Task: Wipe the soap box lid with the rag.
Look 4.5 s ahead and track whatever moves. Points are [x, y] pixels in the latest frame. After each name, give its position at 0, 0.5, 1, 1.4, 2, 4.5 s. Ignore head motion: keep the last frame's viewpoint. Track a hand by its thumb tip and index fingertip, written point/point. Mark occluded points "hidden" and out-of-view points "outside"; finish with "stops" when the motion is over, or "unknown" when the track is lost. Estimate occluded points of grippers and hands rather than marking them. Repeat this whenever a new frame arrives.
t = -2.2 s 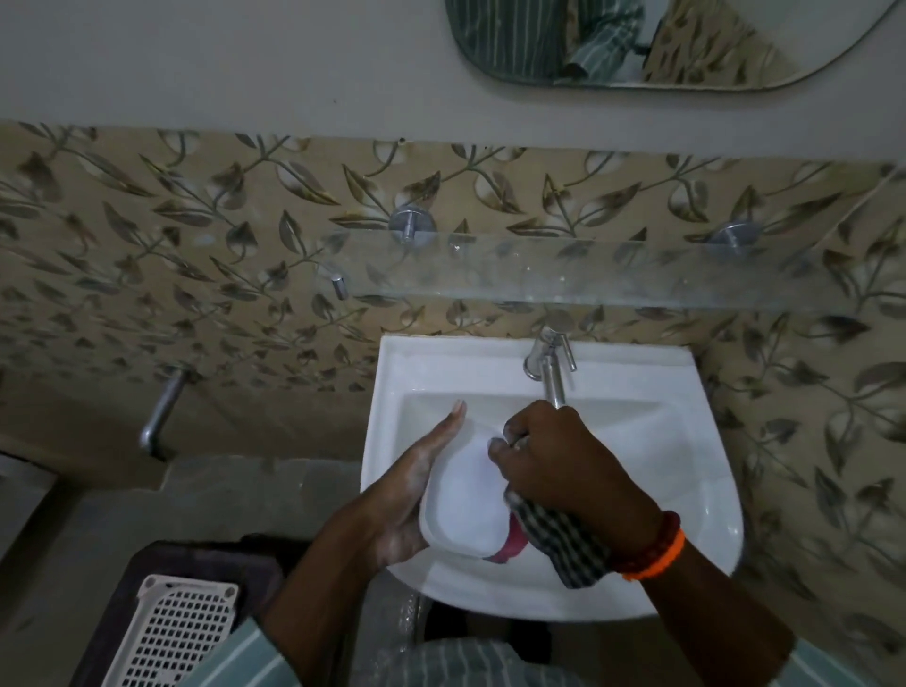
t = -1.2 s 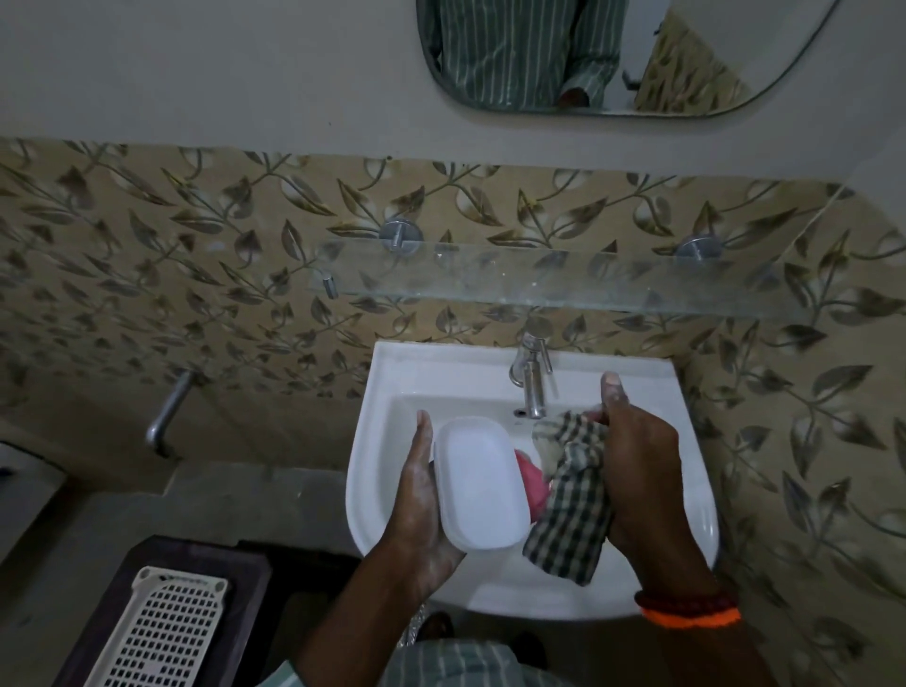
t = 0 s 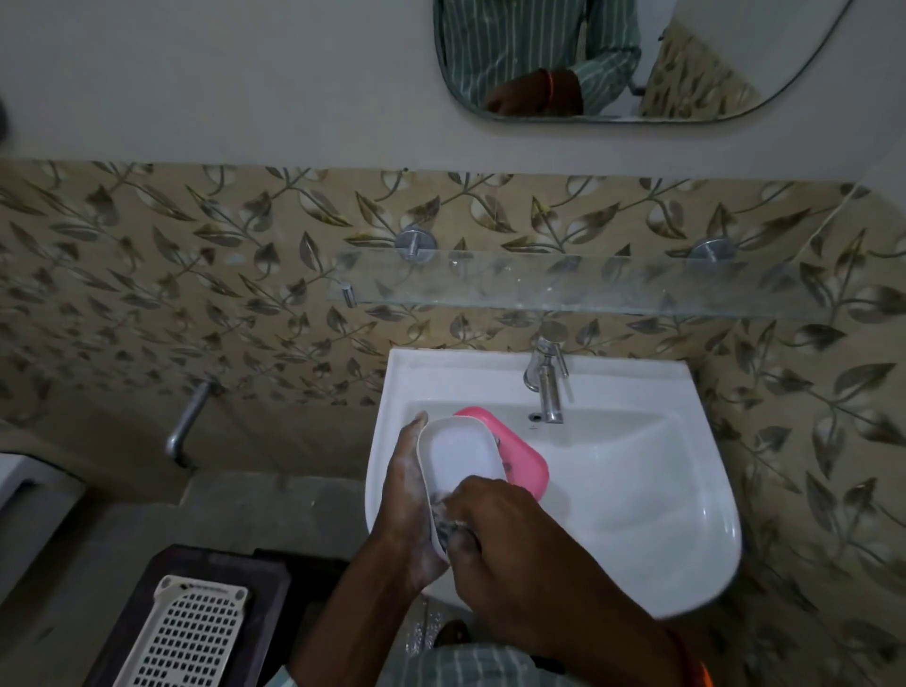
white soap box lid: [460, 467] [441, 468] [428, 486] [439, 502] [439, 508] [490, 470]
pink soap box base: [515, 453] [482, 432] [474, 446] [490, 469] [485, 461] [459, 413]
checkered rag: [447, 524] [438, 537] [578, 515] [573, 546] [465, 546] [541, 496]
left hand: [431, 411]/[493, 445] [402, 411]/[473, 441] [392, 421]/[458, 441] [423, 417]/[461, 443] [428, 419]/[462, 449] [460, 411]/[521, 451]
right hand: [469, 534]/[466, 536] [448, 539]/[416, 524] [475, 564]/[478, 574] [473, 621]/[450, 603] [466, 584]/[465, 561] [550, 434]/[551, 399]

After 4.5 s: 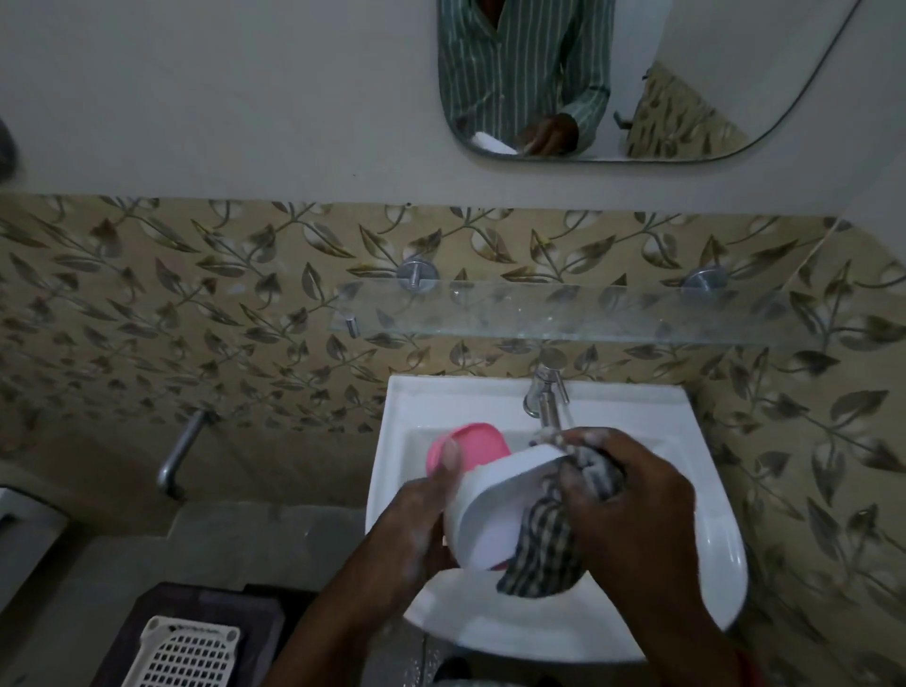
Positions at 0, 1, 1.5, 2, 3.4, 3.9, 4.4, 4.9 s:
white soap box lid: [503, 507] [496, 476] [506, 499] [519, 506] [498, 471] [484, 470] [495, 490] [506, 511]
pink soap box base: [470, 449] [482, 418] [501, 443] [501, 450] [516, 408] [487, 391] [596, 468] [496, 412]
checkered rag: [552, 531] [527, 503] [519, 467] [555, 515] [535, 533] [505, 435] [505, 409] [509, 448]
left hand: [474, 450]/[530, 485] [520, 472]/[508, 485] [522, 496]/[519, 447] [519, 497]/[513, 477] [492, 427]/[521, 442] [495, 424]/[544, 439] [502, 447]/[528, 432] [472, 413]/[526, 426]
right hand: [559, 468]/[558, 433] [532, 469]/[520, 427] [518, 484]/[513, 459] [552, 518]/[547, 474] [508, 474]/[555, 457] [496, 452]/[501, 411] [464, 422]/[472, 399] [523, 399]/[522, 377]

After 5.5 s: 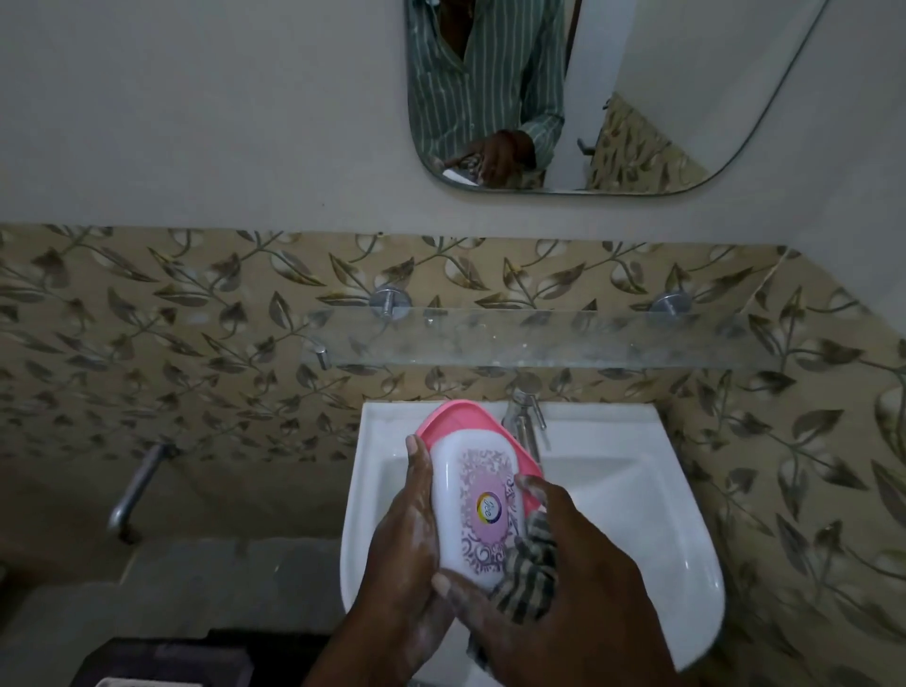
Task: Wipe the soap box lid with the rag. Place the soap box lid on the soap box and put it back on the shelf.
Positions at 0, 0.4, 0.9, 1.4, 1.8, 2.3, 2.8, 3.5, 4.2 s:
white soap box lid: [478, 507] [506, 498] [488, 499] [487, 509] [484, 524] [523, 436] [556, 294] [535, 300] [563, 297]
pink soap box base: [464, 425] [442, 477] [439, 507] [444, 515] [444, 527] [517, 487] [552, 336] [535, 335] [547, 330]
checkered rag: [524, 578] [556, 569] [537, 561] [533, 573] [538, 577] [614, 548] [637, 360] [604, 347] [586, 391]
left hand: [421, 438]/[494, 458] [419, 434]/[468, 453] [437, 478]/[430, 416] [439, 484]/[454, 449] [484, 483]/[458, 473] [488, 434]/[494, 440] [541, 297]/[516, 299] [528, 302]/[495, 314] [572, 359]/[581, 370]
right hand: [438, 603]/[496, 471] [474, 606]/[532, 461] [465, 589]/[511, 461] [466, 600]/[516, 456] [478, 621]/[500, 471] [572, 465]/[567, 491] [600, 288]/[603, 323] [567, 303]/[566, 312] [598, 345]/[564, 314]

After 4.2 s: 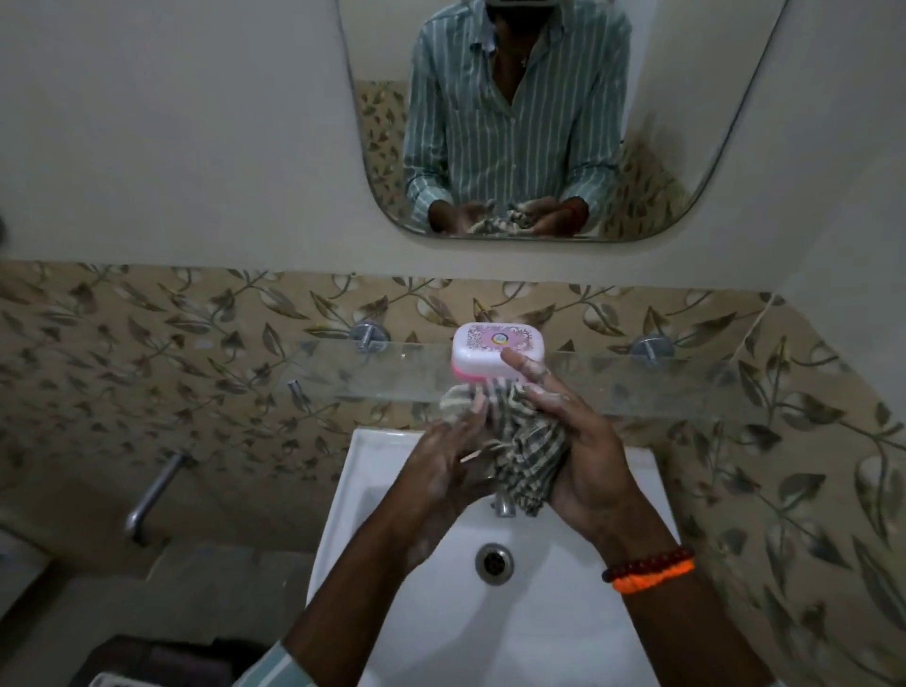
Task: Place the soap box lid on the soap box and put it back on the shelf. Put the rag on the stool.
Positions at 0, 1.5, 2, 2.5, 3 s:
checkered rag: [515, 439] outside outside outside outside
left hand: [496, 408]/[516, 417] outside outside outside outside
right hand: [527, 394]/[504, 360] outside outside outside outside

